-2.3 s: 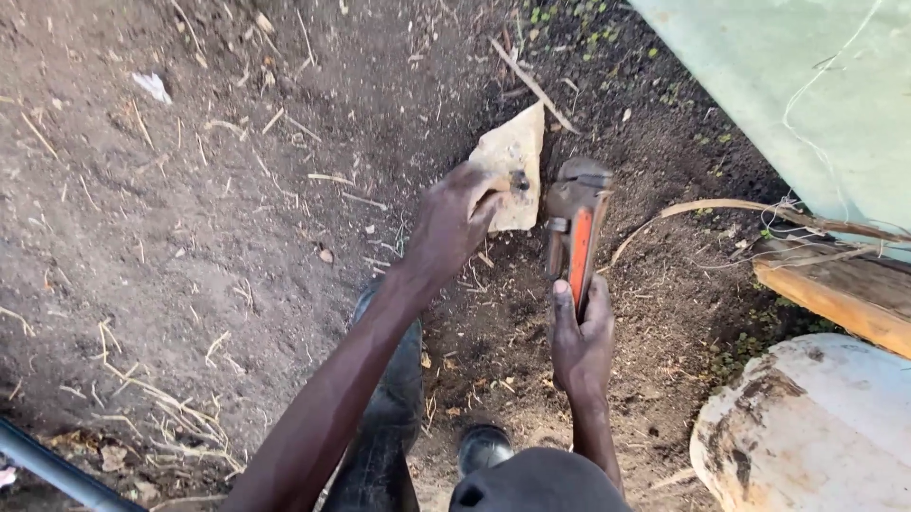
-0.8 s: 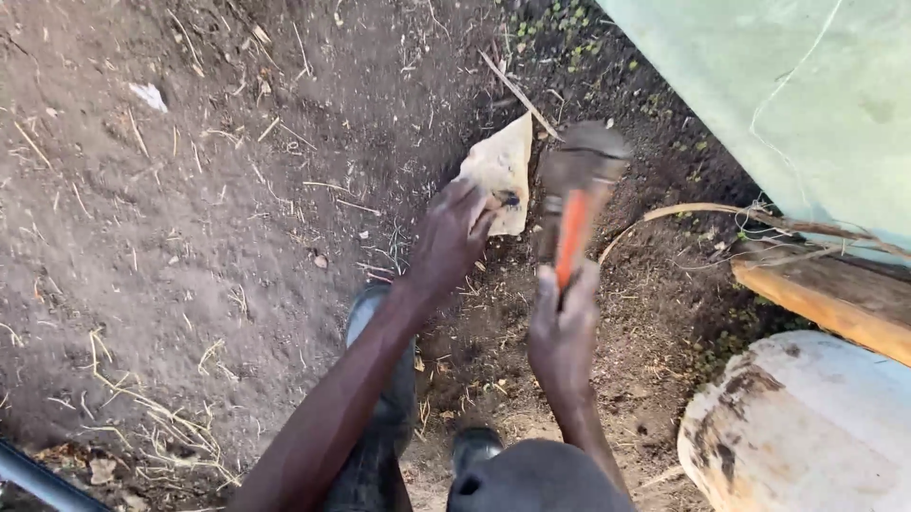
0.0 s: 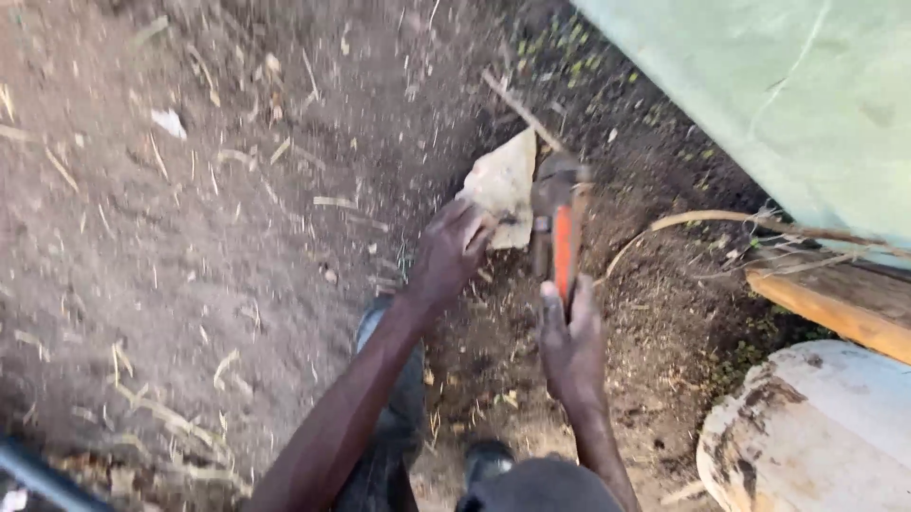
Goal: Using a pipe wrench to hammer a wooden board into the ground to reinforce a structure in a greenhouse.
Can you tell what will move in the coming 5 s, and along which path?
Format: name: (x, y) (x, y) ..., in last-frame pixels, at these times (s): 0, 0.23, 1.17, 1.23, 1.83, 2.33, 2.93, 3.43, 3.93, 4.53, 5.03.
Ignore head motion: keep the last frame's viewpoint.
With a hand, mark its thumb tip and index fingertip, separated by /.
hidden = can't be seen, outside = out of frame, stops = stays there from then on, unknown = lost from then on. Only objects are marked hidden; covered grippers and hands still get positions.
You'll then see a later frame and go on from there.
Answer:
pipe wrench with orange handle: (561, 235) (598, 254) (580, 248) (593, 246) (634, 227) (650, 230) (628, 245) (707, 234) (672, 227) (631, 245) (654, 235)
small dark metal piece: (503, 219) (499, 217) hidden hidden (526, 206) (518, 215) (519, 220) (521, 209) (520, 218) (520, 224) (519, 214)
left hand: (491, 233)/(492, 230) (486, 233)/(484, 220) (492, 234)/(487, 216) (497, 231)/(496, 214) (513, 228)/(512, 223) (510, 231)/(502, 226) (505, 236)/(500, 217) (506, 236)/(500, 213) (517, 236)/(505, 235) (512, 238)/(505, 233) (505, 237)/(505, 224)
right hand: (552, 288)/(564, 278) (557, 310)/(559, 302) (555, 308)/(555, 307) (564, 309)/(562, 313) (579, 292)/(588, 280) (596, 298)/(589, 295) (579, 304)/(574, 302) (626, 305)/(634, 268) (604, 304)/(596, 299) (576, 304)/(584, 298) (598, 303)/(585, 310)

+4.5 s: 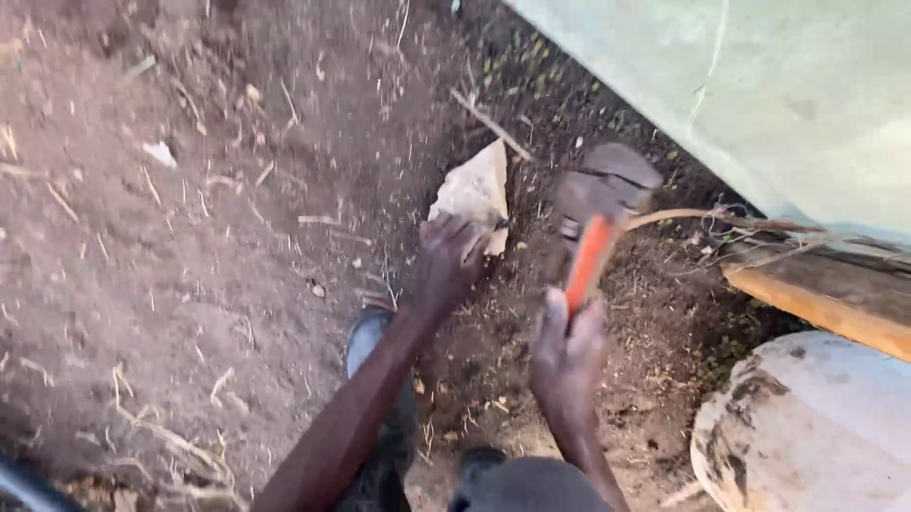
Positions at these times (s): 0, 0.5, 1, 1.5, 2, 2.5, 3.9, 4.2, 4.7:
pipe wrench with orange handle: (595, 235) (617, 224) (640, 229) (570, 267) (555, 277) stops
small dark metal piece: (498, 223) (497, 214) (497, 222) (485, 221) (474, 237) (469, 256) (408, 223) (436, 228) (458, 237)
left hand: (491, 238)/(484, 233) (483, 237)/(484, 224) (482, 244)/(484, 231) (482, 227)/(492, 220) (459, 238)/(479, 246) (457, 246)/(474, 245) (382, 202)/(426, 240) (445, 238)/(458, 240) (458, 247)/(462, 235)
right hand: (544, 296)/(557, 290) (566, 293)/(558, 302) (584, 303)/(571, 304) (555, 310)/(554, 328) (536, 328)/(561, 314) (541, 326)/(575, 312) (537, 321)/(566, 307) stops

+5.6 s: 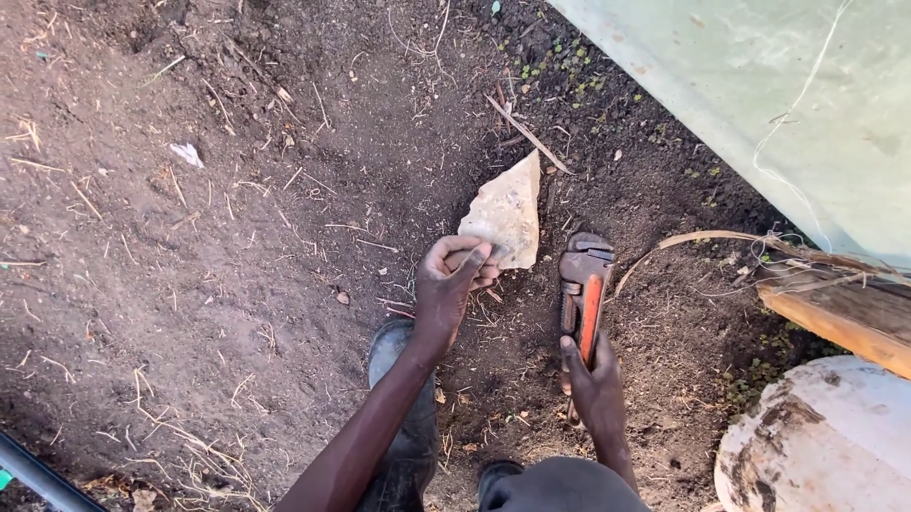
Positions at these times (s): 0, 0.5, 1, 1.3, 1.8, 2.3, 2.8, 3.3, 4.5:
pipe wrench with orange handle: (588, 299) (583, 285) (536, 272) (569, 280) (572, 295) (567, 281) (645, 228) (546, 254) (543, 267)
small dark metal piece: (487, 249) (498, 242) hidden hidden hidden (511, 230) (504, 230) (498, 241) (426, 279)
left hand: (483, 251)/(482, 241) (489, 228)/(491, 219) (470, 249)/(473, 238) (470, 319)/(465, 293) (510, 244)/(507, 236) (494, 231)/(493, 214) (453, 235)/(461, 235) (497, 251)/(493, 235) (448, 285)/(432, 293)
right hand: (568, 339)/(585, 326) (569, 347)/(571, 350) (542, 330)/(546, 325) (566, 339)/(574, 330) (563, 353)/(570, 344) (558, 341)/(568, 331) (603, 318)/(613, 323) (555, 315)/(562, 312) (544, 326)/(559, 328)

